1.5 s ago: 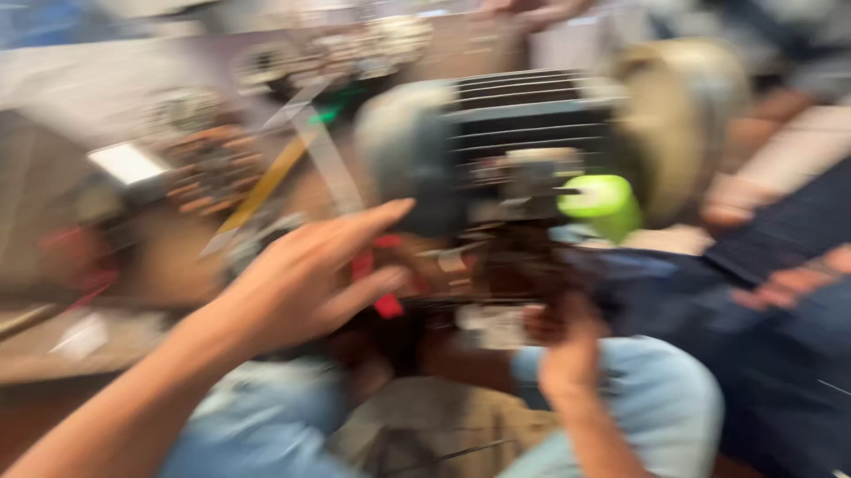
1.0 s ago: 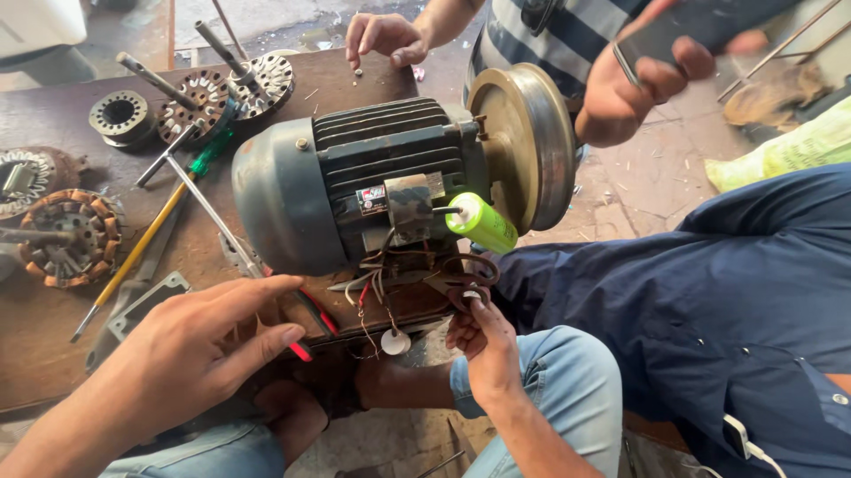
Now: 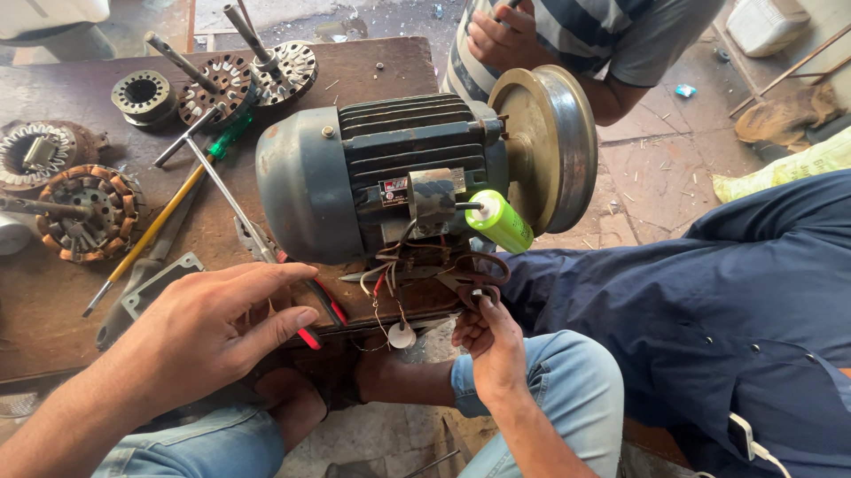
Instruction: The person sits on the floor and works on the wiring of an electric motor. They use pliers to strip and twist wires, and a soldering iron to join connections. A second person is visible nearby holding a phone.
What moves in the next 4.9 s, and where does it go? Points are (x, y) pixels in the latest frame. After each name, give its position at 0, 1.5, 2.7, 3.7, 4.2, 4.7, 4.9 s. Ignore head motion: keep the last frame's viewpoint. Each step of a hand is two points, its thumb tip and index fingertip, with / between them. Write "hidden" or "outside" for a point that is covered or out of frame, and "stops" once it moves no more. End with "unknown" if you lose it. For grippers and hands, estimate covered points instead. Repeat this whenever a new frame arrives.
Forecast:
small white capacitor with black lead: (402, 335) (402, 335) (402, 335) hidden hidden (381, 346) (382, 347)
left hand: (307, 322)/(316, 268) (296, 320)/(305, 272) (287, 329)/(290, 271) (329, 370)/(311, 338) (345, 359)/(337, 329) (355, 353)/(376, 318) (349, 346)/(377, 322)
right hand: (489, 300)/(469, 293) (482, 306)/(467, 294) (487, 311)/(486, 302) (426, 298)/(430, 286) (386, 338)/(396, 330) (379, 362)/(381, 348) (412, 331)/(419, 307)

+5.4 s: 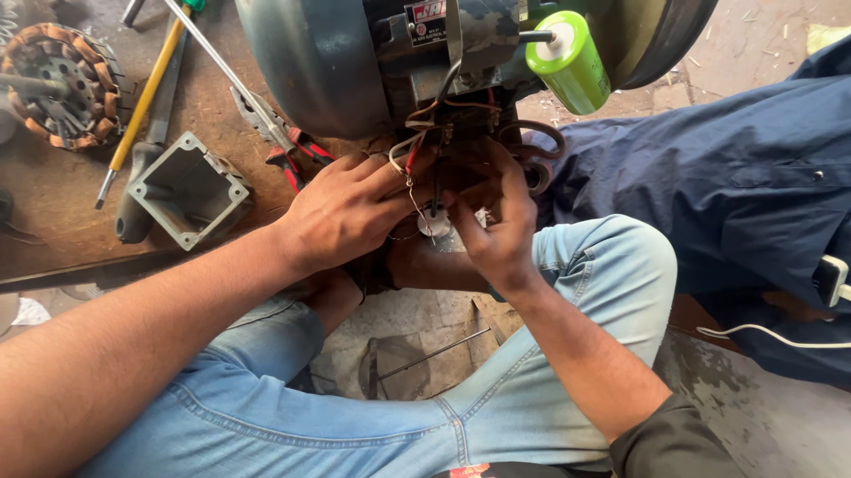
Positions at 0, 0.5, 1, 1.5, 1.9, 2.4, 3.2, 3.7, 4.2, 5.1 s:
small white capacitor with black lead: (433, 222) (441, 227) (454, 223) (465, 220) hidden hidden hidden (464, 260) (457, 260) (468, 258)
left hand: (395, 216)/(428, 194) (398, 183)/(392, 164) (403, 160)/(398, 137) (402, 157)/(397, 125) (403, 154)/(414, 117) (397, 170)/(408, 129) (384, 212)/(389, 181) (373, 190)/(376, 132) (373, 190)/(379, 144) (381, 190)/(385, 144)
right hand: (450, 193)/(488, 135) (444, 202)/(450, 178) (454, 174)/(467, 152) (460, 174)/(468, 148) (471, 184)/(477, 161) (475, 221)/(469, 194) (474, 201)/(479, 181) (459, 224)/(458, 197) (464, 219)/(450, 180) (462, 219)/(471, 160)

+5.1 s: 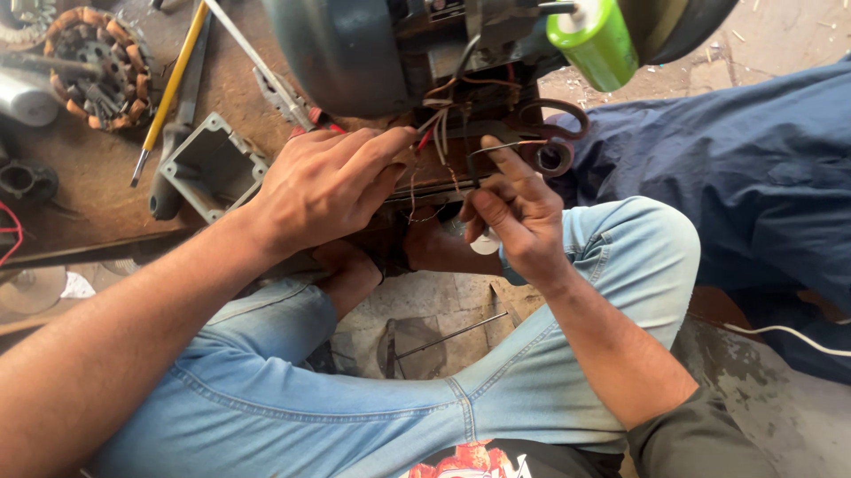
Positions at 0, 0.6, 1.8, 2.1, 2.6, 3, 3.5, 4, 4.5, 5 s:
small white capacitor with black lead: (485, 242) (487, 232) (476, 212) (478, 206) (467, 208) (464, 203) (441, 203) (458, 209) stops
left hand: (399, 174)/(404, 128) (400, 172)/(391, 124) (401, 169)/(395, 125) (398, 169)/(397, 117) (405, 174)/(411, 144) (400, 170)/(412, 145) (400, 172)/(417, 144) (409, 166)/(417, 135) (404, 153)/(400, 94) (400, 161)/(413, 99)
right hand: (480, 202)/(490, 143) (488, 189)/(504, 130) (482, 182)/(487, 165) (486, 179)/(483, 164) (476, 180)/(473, 161) (479, 180)/(477, 160) (471, 170)/(474, 126) (478, 162)/(476, 137) (493, 158)/(484, 138) (497, 160)/(488, 141)

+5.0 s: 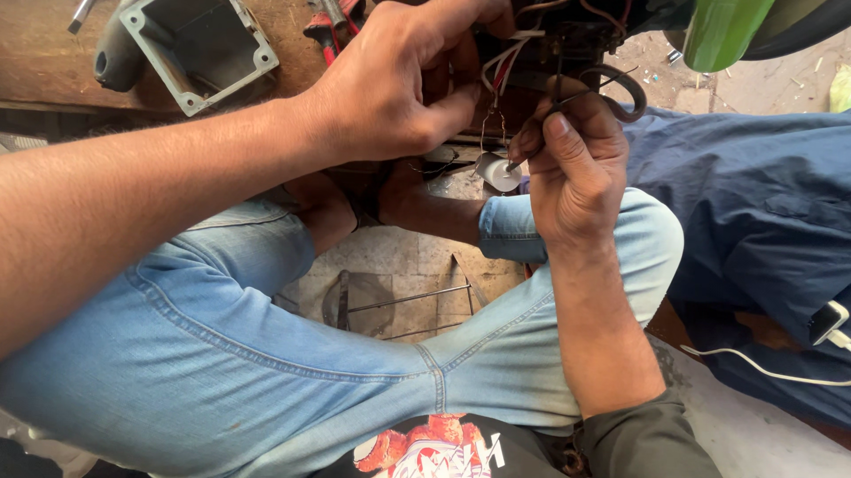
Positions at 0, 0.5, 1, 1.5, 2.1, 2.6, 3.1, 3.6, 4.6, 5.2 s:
small white capacitor with black lead: (500, 173) (500, 170) (502, 169) (504, 167) (534, 166) (511, 170) (508, 167) (516, 168) (512, 158) (493, 157)
red and white motor wires with twisted copper ends: (500, 72) (500, 70) (500, 68) (500, 66) (510, 61) (511, 61) (512, 57) (504, 59) (501, 61) (497, 59)
left hand: (461, 92)/(508, 16) (464, 83)/(515, 30) (456, 81)/(501, 30) (452, 76)/(497, 35) (482, 106)/(504, 74) (481, 118)/(491, 86) (483, 134)/(503, 86) (489, 93)/(490, 58) (472, 99)/(469, 48) (454, 132)/(514, 75)
right hand: (560, 120)/(554, 97) (566, 122)/(564, 97) (569, 121)/(566, 102) (569, 120)/(573, 91) (553, 118)/(562, 97) (538, 121)/(532, 85) (534, 120)/(535, 80) (550, 117)/(574, 84) (539, 127)/(580, 84) (524, 113)/(542, 81)

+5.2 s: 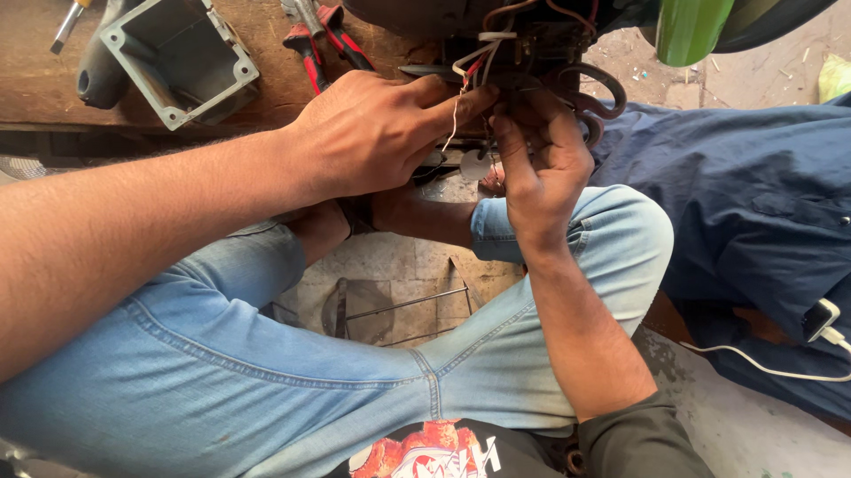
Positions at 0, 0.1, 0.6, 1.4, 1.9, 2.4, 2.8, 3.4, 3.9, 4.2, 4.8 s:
left hand: (434, 141)/(489, 84) (441, 142)/(463, 105) (453, 119)/(472, 77) (443, 102)/(461, 66) (447, 107)/(473, 25) (462, 120)/(475, 35) (462, 127)/(477, 34) (456, 145)/(485, 9) (461, 129)/(481, 30) (461, 128)/(491, 21) (446, 129)/(485, 30)
right hand: (503, 121)/(520, 88) (501, 122)/(517, 93) (505, 126)/(520, 99) (520, 131)/(533, 106) (522, 135)/(535, 112) (522, 137)/(535, 113) (523, 135)/(534, 113) (521, 137)/(532, 113) (522, 136)/(534, 109) (523, 133)/(534, 108) (533, 132)/(543, 110)

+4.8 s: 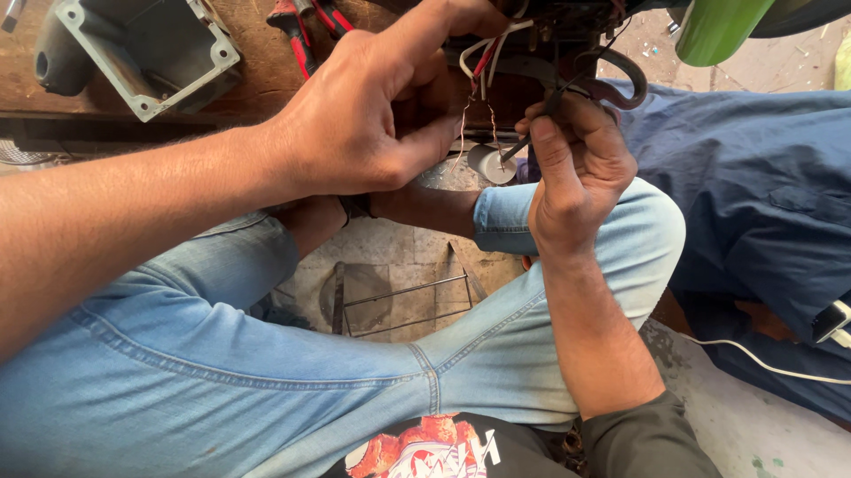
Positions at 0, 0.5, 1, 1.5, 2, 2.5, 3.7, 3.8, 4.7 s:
small white capacitor with black lead: (493, 165) (494, 163) (494, 163) (497, 164) (499, 164) (501, 162) (497, 163) (494, 163) (510, 170)
red and white motor wires with twisted copper ends: (483, 60) (483, 61) (484, 60) (484, 73) (486, 75) (489, 70) (471, 42) (471, 42) (483, 59)
left hand: (447, 123)/(493, 12) (448, 125)/(502, 10) (449, 136)/(487, 13) (438, 135)/(495, 17) (428, 139)/(496, 17) (433, 140)/(500, 17) (442, 60)/(435, 49) (441, 62)/(434, 51) (458, 108)/(457, 72)

